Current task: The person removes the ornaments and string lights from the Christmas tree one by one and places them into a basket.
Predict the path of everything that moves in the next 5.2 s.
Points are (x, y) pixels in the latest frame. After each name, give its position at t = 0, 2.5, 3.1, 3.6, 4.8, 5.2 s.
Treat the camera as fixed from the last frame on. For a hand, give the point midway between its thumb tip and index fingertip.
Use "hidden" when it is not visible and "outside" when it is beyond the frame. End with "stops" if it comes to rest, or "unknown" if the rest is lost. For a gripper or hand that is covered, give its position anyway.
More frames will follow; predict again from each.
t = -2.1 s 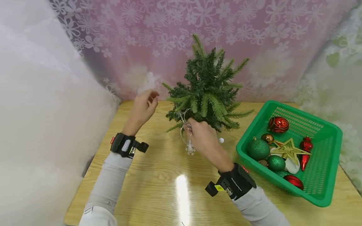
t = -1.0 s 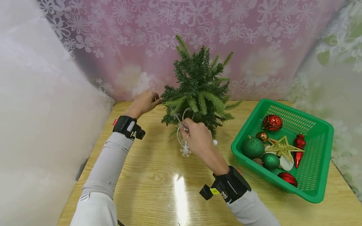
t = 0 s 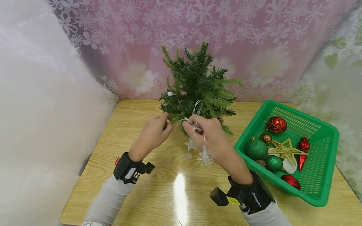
clear snowflake string lights: (198, 135) (207, 136) (202, 137) (202, 137) (225, 124) (213, 124)
right hand: (189, 127) (201, 132) (195, 134) (195, 135) (218, 113) (206, 117)

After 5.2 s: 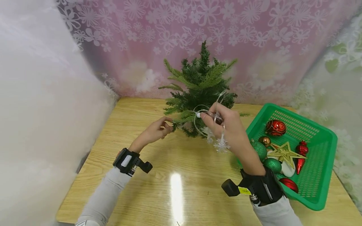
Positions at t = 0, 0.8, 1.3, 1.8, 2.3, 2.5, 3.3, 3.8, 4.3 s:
clear snowflake string lights: (215, 124) (209, 119) (209, 118) (202, 117) (199, 124) (204, 130) (198, 144) (201, 149) (212, 144)
left hand: (176, 125) (185, 132) (187, 133) (188, 136) (190, 136) (189, 136) (164, 91) (170, 100) (167, 109)
right hand: (208, 118) (207, 114) (209, 115) (200, 113) (205, 120) (206, 125) (198, 141) (199, 148) (208, 135)

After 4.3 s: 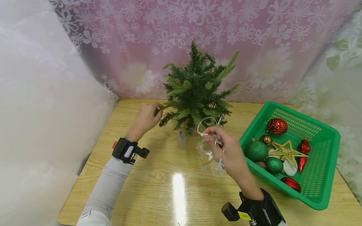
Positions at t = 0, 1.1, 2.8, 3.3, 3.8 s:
clear snowflake string lights: (212, 145) (249, 144) hidden (297, 120) (280, 128)
right hand: (207, 136) (242, 128) unknown

